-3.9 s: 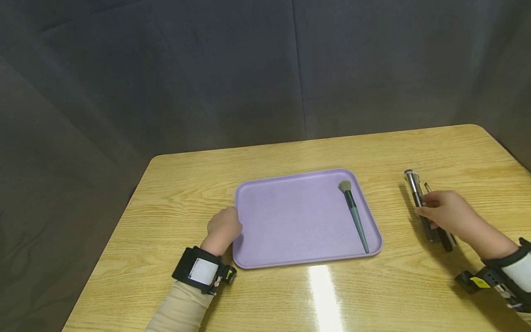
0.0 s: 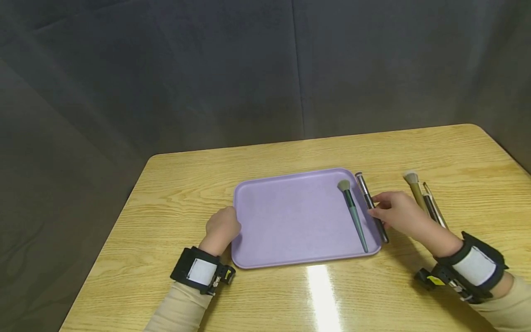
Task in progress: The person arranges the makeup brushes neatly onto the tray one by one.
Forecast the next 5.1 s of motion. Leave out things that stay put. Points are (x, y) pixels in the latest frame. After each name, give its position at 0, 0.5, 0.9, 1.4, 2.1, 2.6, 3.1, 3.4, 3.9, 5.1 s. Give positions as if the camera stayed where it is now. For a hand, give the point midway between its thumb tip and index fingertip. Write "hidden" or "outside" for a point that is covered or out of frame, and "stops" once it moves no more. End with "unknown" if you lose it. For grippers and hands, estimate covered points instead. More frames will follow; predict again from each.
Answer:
black makeup brush with silver ferrule: hidden (367, 208) (362, 208) (358, 210) (353, 213) (349, 215) (346, 216) (345, 216) (341, 218) (334, 222)

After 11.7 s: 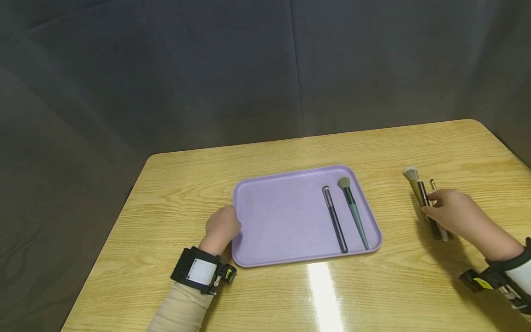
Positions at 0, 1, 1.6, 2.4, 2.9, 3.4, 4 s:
short dark maroon makeup brush: hidden (412, 210) (406, 211) (394, 212) (387, 212) (378, 212) (373, 214)

